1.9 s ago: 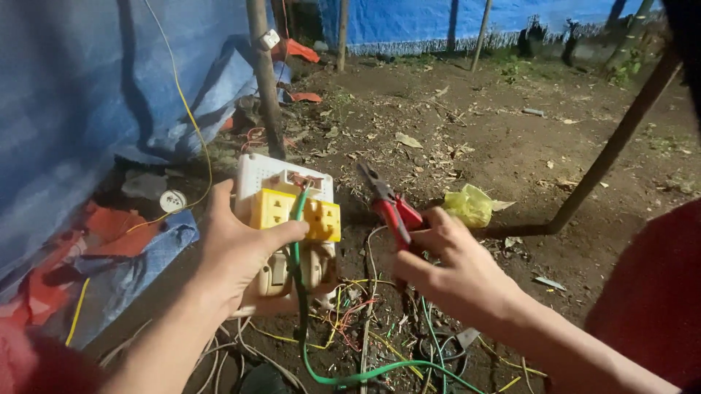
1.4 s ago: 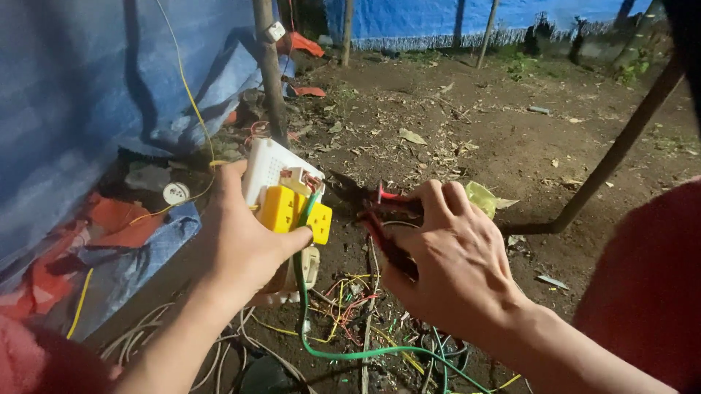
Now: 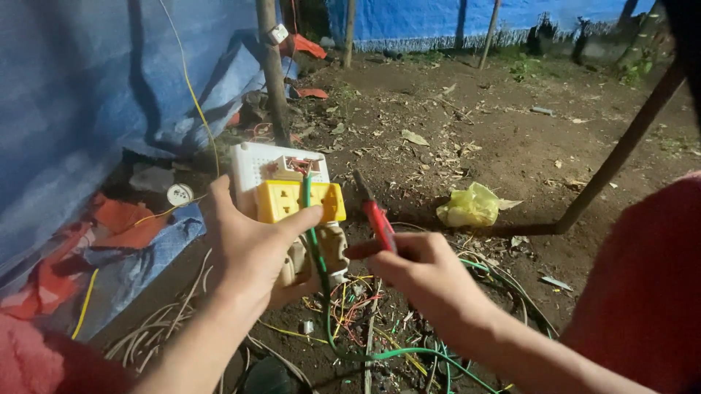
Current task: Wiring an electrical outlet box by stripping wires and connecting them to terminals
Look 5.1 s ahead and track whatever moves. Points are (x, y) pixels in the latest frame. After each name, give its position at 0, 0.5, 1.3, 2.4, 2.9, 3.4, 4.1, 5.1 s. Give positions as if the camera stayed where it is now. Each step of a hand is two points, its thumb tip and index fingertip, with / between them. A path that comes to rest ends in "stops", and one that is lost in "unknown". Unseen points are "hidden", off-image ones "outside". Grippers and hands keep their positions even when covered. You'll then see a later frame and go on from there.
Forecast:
white outlet board with yellow socket: (294, 217) (306, 194) (288, 181) (319, 192) (327, 202) (325, 205) (365, 228) (371, 190)
red-handled pliers: (376, 217) (378, 207) (459, 146) (443, 158) (441, 159) (462, 141) (429, 184) (520, 121)
green cable: (322, 274) (343, 229) (413, 178) (406, 181) (404, 182) (425, 160) (412, 173) (491, 146)
left hand: (313, 221)/(248, 174) (343, 206)/(253, 159) (274, 157)/(240, 139) (311, 200)/(276, 159) (319, 193)/(294, 146) (296, 176)/(310, 156) (322, 219)/(353, 233) (320, 160)/(365, 144)
right hand: (372, 261)/(353, 265) (332, 268)/(352, 275) (423, 204)/(413, 205) (427, 197)/(419, 235) (426, 197)/(417, 234) (446, 178)/(438, 212) (411, 205)/(406, 212) (505, 125)/(471, 121)

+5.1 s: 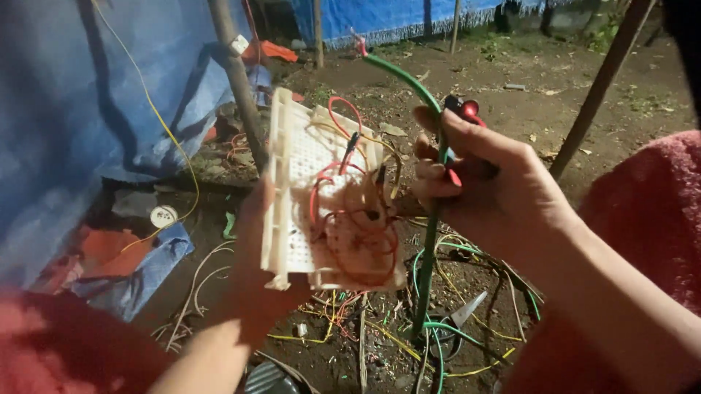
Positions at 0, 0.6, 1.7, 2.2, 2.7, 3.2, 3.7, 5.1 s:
white outlet board with yellow socket: (332, 197) (293, 178) (313, 205) (292, 207) (293, 201) (288, 223) (355, 268) (266, 256)
red-handled pliers: (466, 115) (469, 115) (462, 135) (445, 141) (453, 137) (431, 156) (412, 183) (303, 154)
green cable: (441, 142) (454, 145) (445, 162) (432, 176) (440, 179) (413, 280) (387, 251) (267, 281)
left hand: (272, 175)/(324, 151) (214, 179)/(252, 158) (291, 201)/(284, 151) (319, 208)/(281, 136) (278, 188)/(301, 171) (262, 197)/(246, 200) (334, 230)/(338, 214) (252, 246)/(268, 236)
right hand: (451, 121)/(421, 118) (471, 124)/(451, 116) (461, 145)/(434, 140) (446, 159)/(417, 150) (447, 158)/(423, 154) (411, 189)/(395, 179) (388, 185)/(377, 190) (312, 168)/(297, 196)

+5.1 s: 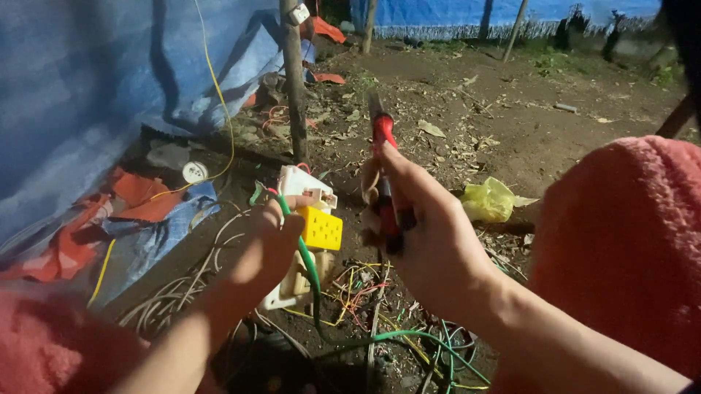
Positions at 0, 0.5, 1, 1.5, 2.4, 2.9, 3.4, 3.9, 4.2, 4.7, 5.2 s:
white outlet board with yellow socket: (309, 235) (322, 218) (328, 223) (331, 226) (322, 225) (320, 234) (317, 238) (326, 213) (328, 212) (328, 225) (329, 234)
red-handled pliers: (383, 142) (331, 218) (343, 218) (342, 218) (359, 212) (359, 219) (391, 192) (347, 239) (350, 243) (354, 245) (356, 237)
green cable: (307, 260) (312, 264) (312, 274) (313, 276) (307, 281) (304, 290) (304, 288) (329, 329) (329, 329) (327, 326) (333, 328)
left hand: (300, 224)/(312, 216) (304, 220)/(306, 220) (313, 227)/(316, 215) (307, 229)/(324, 221) (307, 235)/(330, 212) (299, 241)/(307, 242) (307, 234)/(319, 228) (324, 258)/(324, 246) (317, 243)/(297, 225) (318, 240)/(302, 220) (326, 249)/(315, 244)
right hand: (391, 158)/(366, 183) (351, 252)/(335, 268) (371, 244)/(368, 269) (358, 255)/(347, 268) (382, 231)/(387, 253) (375, 267)/(369, 257) (419, 200)/(398, 209) (344, 311)/(355, 299) (353, 299)/(360, 291) (368, 299)/(376, 290) (362, 248)/(377, 290)

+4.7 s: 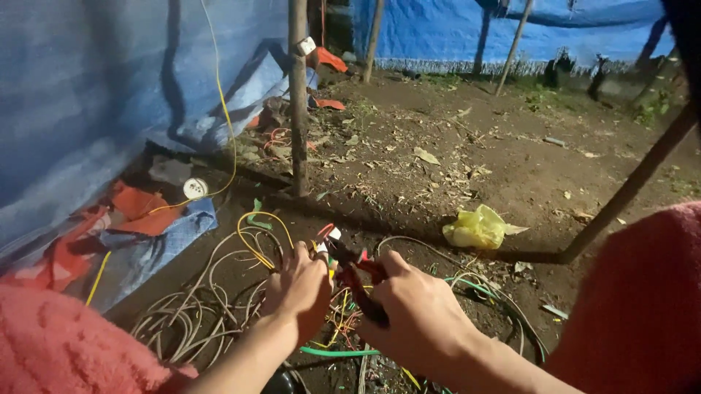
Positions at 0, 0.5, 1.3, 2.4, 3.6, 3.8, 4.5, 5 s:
white outlet board with yellow socket: (330, 250) (331, 259) (349, 261) (416, 293) (361, 230) (377, 231) (383, 256) (385, 268)
red-handled pliers: (357, 270) (360, 263) (394, 232) (488, 265) (459, 220) (439, 233) (457, 216) (431, 239)
green cable: (326, 352) (333, 354) (345, 364) (433, 356) (459, 343) (468, 356) (462, 343) (480, 371)
left hand: (320, 264)/(304, 244) (328, 273)/(317, 268) (346, 282)/(342, 277) (416, 270)/(424, 258) (325, 227)/(342, 195) (352, 217)/(371, 204) (358, 238)/(382, 222) (376, 243)/(388, 236)
right hand: (371, 324)/(378, 316) (366, 274)/(380, 316) (404, 304)/(403, 296) (430, 305)/(429, 278) (428, 258)/(420, 258) (416, 269)/(413, 269) (433, 252)/(429, 246) (419, 274)/(444, 292)

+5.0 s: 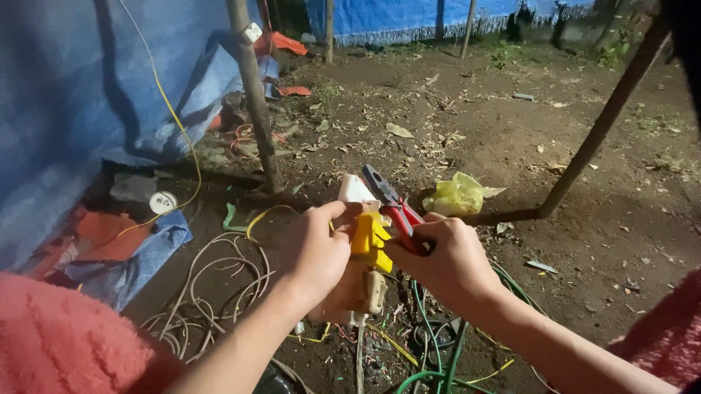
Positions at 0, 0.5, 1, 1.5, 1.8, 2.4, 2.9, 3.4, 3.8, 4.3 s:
white outlet board with yellow socket: (357, 250) (359, 252) (360, 255) (356, 249) (357, 250) (363, 253) (367, 240) (367, 220) (369, 234) (367, 262)
red-handled pliers: (396, 213) (394, 217) (400, 216) (408, 197) (405, 201) (402, 204) (414, 185) (421, 182) (408, 192) (401, 214)
green cable: (458, 339) (466, 342) (467, 344) (462, 335) (462, 337) (466, 338) (460, 333) (460, 331) (461, 341) (474, 348)
left hand: (344, 225)/(357, 216) (351, 231)/(342, 199) (356, 240)/(337, 196) (342, 229)/(324, 193) (345, 230)/(327, 194) (346, 228)/(324, 203) (346, 213)/(320, 203) (342, 201)/(330, 184) (355, 220)/(325, 191) (362, 243)/(351, 203)
right hand: (389, 251)/(416, 265) (396, 258)/(420, 268) (401, 256)/(421, 263) (401, 236)/(422, 250) (401, 238)/(420, 253) (400, 241)/(423, 251) (408, 224)/(426, 229) (412, 218)/(421, 221) (410, 228)/(433, 242) (406, 250)/(421, 253)

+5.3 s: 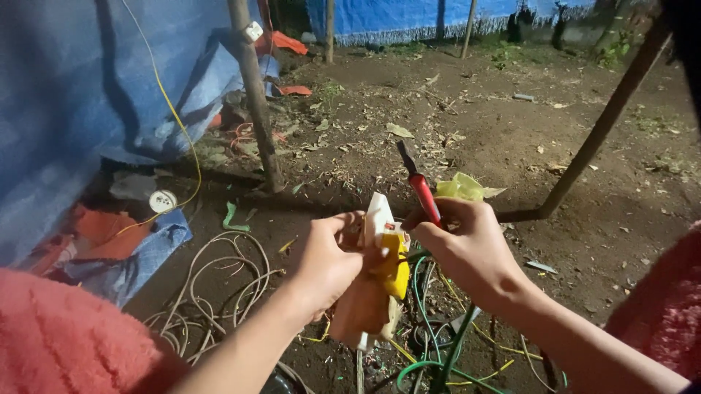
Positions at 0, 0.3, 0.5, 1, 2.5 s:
white outlet board with yellow socket: (375, 271) (369, 269) (373, 273) (375, 257) (369, 257)
green cable: (461, 334) (444, 327) (443, 322) (426, 326) (440, 326)
left hand: (376, 253)/(373, 230) (374, 252)/(374, 235) (355, 251)/(367, 233) (362, 231)/(353, 209) (353, 242)/(346, 199)
right hand: (421, 230)/(409, 221) (414, 240)/(396, 224) (412, 235)/(397, 221) (401, 229)/(405, 232) (406, 234)/(396, 219)

